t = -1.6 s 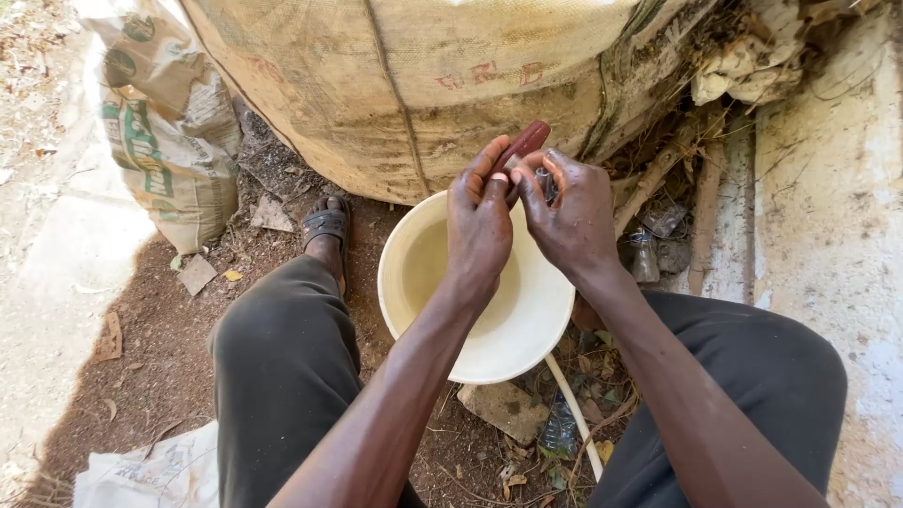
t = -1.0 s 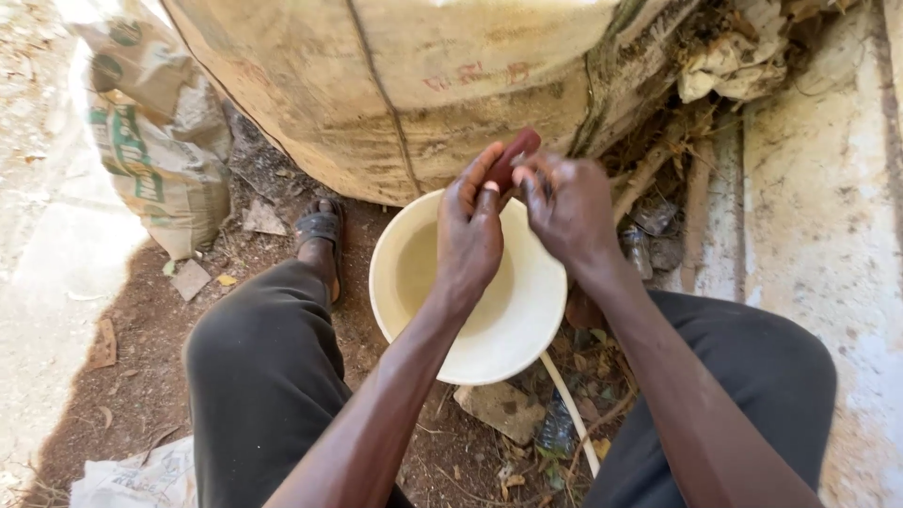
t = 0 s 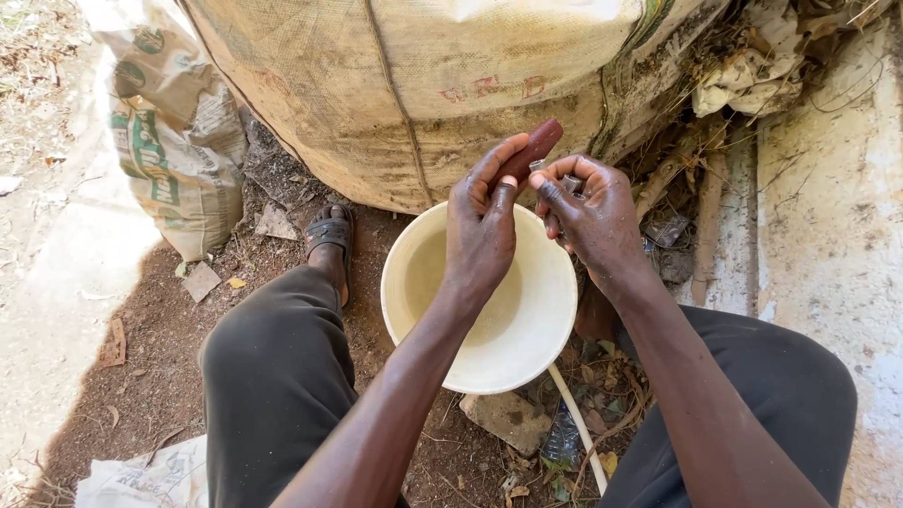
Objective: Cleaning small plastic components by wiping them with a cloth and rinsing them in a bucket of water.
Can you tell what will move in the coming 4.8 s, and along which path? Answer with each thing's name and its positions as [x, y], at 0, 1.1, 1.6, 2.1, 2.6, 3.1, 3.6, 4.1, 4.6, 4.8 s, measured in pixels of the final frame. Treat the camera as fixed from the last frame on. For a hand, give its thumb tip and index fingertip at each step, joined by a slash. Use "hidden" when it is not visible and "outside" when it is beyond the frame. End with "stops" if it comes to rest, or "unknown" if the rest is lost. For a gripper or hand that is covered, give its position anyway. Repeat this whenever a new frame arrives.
dark red oblong scrubbing piece: [532, 147] [539, 158] [506, 142] [542, 150] [529, 157] [520, 167] [518, 170] [540, 161] [535, 166] [531, 171]
small clear bottle: [563, 183] [569, 187] [579, 179] [570, 181] [562, 190] [555, 192] [548, 194] [551, 218] [553, 203] [562, 194]
left hand: [513, 174]/[528, 132] [516, 191]/[530, 148] [487, 173]/[492, 126] [540, 172]/[539, 148] [512, 178]/[525, 143] [499, 192]/[508, 157] [501, 192]/[509, 156] [519, 183]/[533, 161] [512, 196]/[528, 159] [511, 194]/[527, 160]
right hand: [531, 178]/[531, 186] [545, 178]/[548, 176] [544, 171]/[543, 169] [535, 178]/[543, 168] [540, 176]/[533, 186] [519, 195]/[523, 200] [529, 192]/[519, 200] [536, 184]/[525, 195] [520, 199]/[528, 202] [531, 182]/[539, 193]

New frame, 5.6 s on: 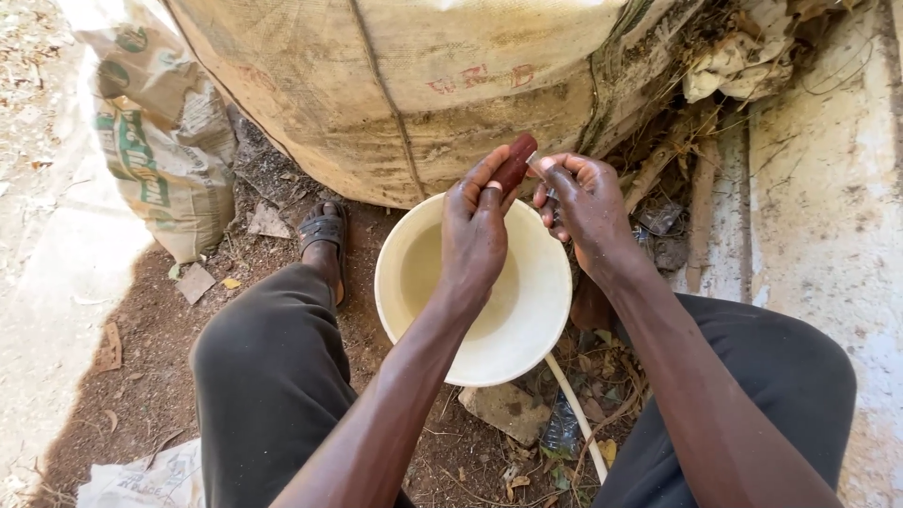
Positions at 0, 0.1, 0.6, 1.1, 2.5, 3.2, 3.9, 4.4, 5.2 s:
small clear bottle: [555, 198] [553, 194] [549, 178] [540, 185] [541, 184] [544, 207] [555, 195] [550, 180] [545, 185]
left hand: [494, 185]/[507, 144] [500, 185]/[509, 142] [496, 184]/[495, 147] [490, 187]/[489, 153] [494, 192]/[501, 148] [520, 181]/[529, 154] [521, 188]/[527, 148] [516, 181]/[524, 151] [515, 187]/[517, 137]
right hand: [540, 162]/[528, 174] [537, 165]/[530, 173] [527, 155]/[523, 165] [509, 177]/[507, 187] [526, 177]/[527, 175] [529, 169]/[517, 183] [539, 168]/[533, 165] [519, 179]/[520, 172] [524, 166]/[523, 175]

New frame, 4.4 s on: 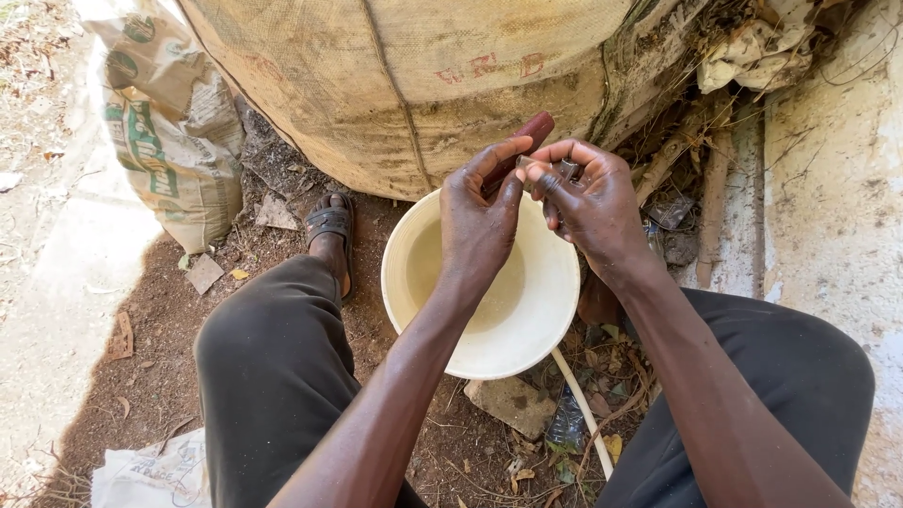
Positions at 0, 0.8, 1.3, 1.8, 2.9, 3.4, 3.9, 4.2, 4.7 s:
dark red oblong scrubbing piece: [526, 140] [526, 151] [524, 156] [533, 155] [524, 152] [507, 145] [521, 140] [525, 143] [521, 153]
left hand: [524, 173]/[532, 142] [523, 179]/[525, 128] [510, 183]/[513, 141] [521, 184]/[524, 141] [517, 179]/[520, 132] [486, 176]/[489, 129] [513, 176]/[521, 113] [520, 177]/[530, 118] [507, 185]/[515, 137]
right hand: [527, 171]/[528, 164] [532, 158]/[531, 167] [512, 169]/[521, 185] [523, 169]/[529, 186] [513, 167]/[517, 182] [537, 161]/[530, 160] [534, 160]/[526, 163] [537, 157]/[534, 160] [519, 161]/[515, 174]

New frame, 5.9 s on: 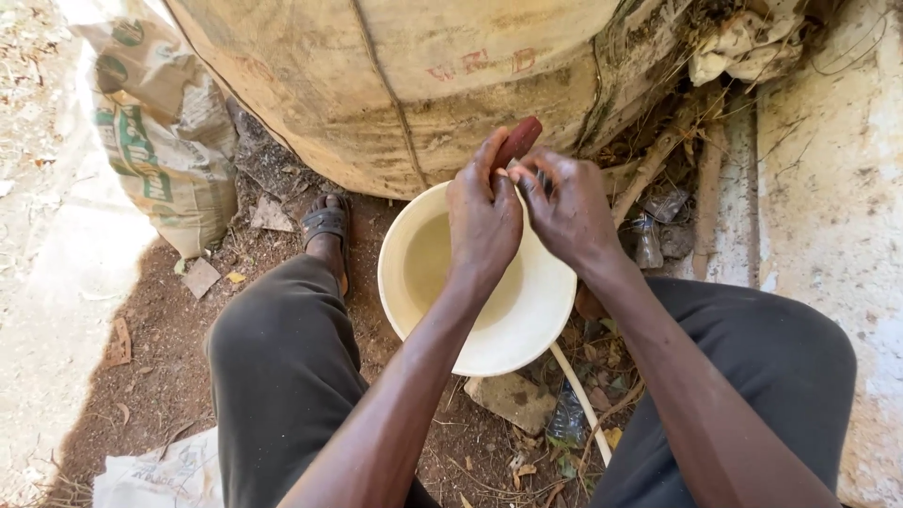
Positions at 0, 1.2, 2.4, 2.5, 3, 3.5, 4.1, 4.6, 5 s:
dark red oblong scrubbing piece: [516, 143] [516, 136] [521, 152] [529, 158] [471, 229] [444, 263] [502, 223] [500, 178] [500, 173]
small clear bottle: [540, 181] [564, 163] [558, 179] hidden hidden hidden [544, 240] [539, 198] [517, 204]
left hand: [511, 168]/[521, 119] [495, 168]/[499, 118] [507, 188]/[516, 142] [492, 187]/[502, 143] [453, 274]/[454, 273] [440, 273]/[441, 265] [488, 240]/[489, 208] [500, 203]/[500, 165] [489, 196]/[493, 160]
right hand: [511, 165]/[513, 174] [537, 151]/[528, 155] [540, 167]/[531, 174] [528, 195]/[524, 202] [482, 269]/[479, 281] [466, 263]/[464, 275] [535, 224]/[524, 241] [517, 190]/[511, 195] [493, 192]/[495, 203]

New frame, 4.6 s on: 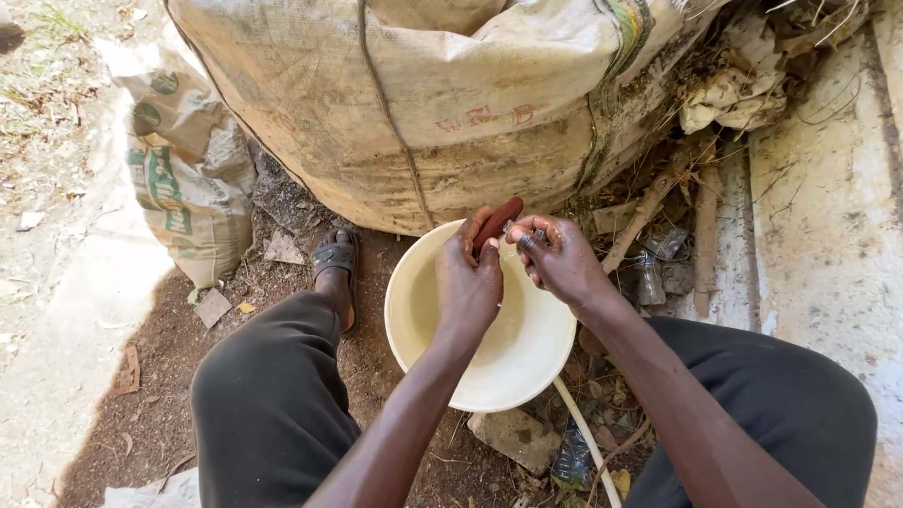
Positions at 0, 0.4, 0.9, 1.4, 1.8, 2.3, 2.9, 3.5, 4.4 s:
dark red oblong scrubbing piece: [497, 222] [496, 217] [495, 217] [494, 214] [496, 209] [465, 205] [459, 204] [497, 192] [507, 202]
small clear bottle: [533, 240] [513, 245] [512, 243] [511, 241] [511, 240] [506, 273] [519, 315] [553, 237] [536, 217]
left hand: [496, 245]/[497, 210] [486, 238]/[490, 205] [493, 239]/[499, 203] [484, 234]/[494, 204] [482, 232]/[484, 201] [452, 226]/[451, 199] [444, 218]/[443, 193] [481, 213]/[480, 174] [497, 224]/[496, 188]
right hand: [513, 232]/[508, 237] [490, 234]/[492, 244] [498, 227]/[501, 229] [507, 227]/[508, 234] [492, 232]/[496, 236] [480, 271]/[468, 264] [505, 309]/[491, 310] [534, 235]/[526, 218] [518, 212]/[515, 209]

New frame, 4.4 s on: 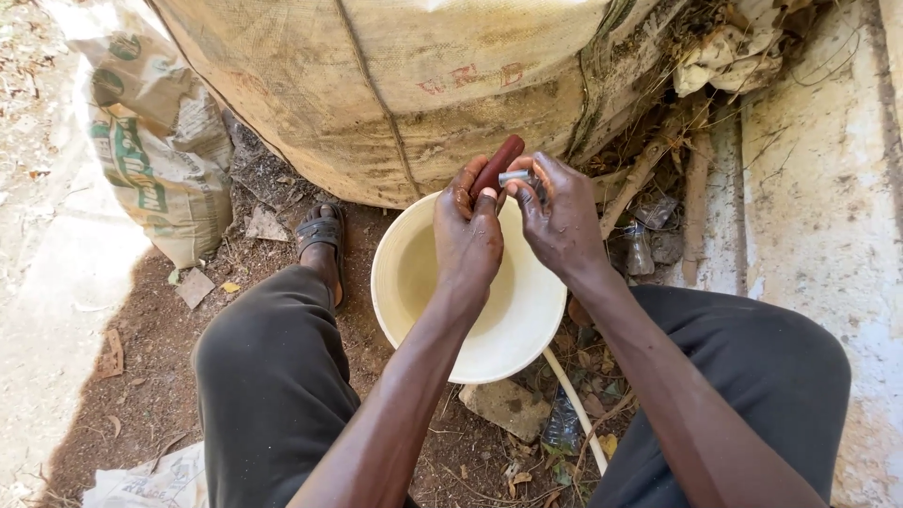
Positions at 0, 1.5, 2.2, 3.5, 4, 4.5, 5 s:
dark red oblong scrubbing piece: [497, 165] [485, 180] [486, 180] [488, 177] [490, 185] [490, 159] [504, 158]
small clear bottle: [528, 181] [515, 189] [519, 183] [522, 183] [549, 165] [535, 193] [505, 200]
left hand: [487, 189]/[485, 151] [479, 200]/[477, 162] [485, 208]/[483, 163] [477, 195]/[480, 163] [468, 201]/[473, 170] [504, 186]/[495, 157] [499, 167]/[509, 163]
right hand: [508, 175]/[505, 173] [500, 181]/[494, 183] [505, 177]/[500, 175] [507, 179]/[504, 174] [539, 164]/[534, 159] [534, 147]/[505, 171] [493, 178]/[482, 186]

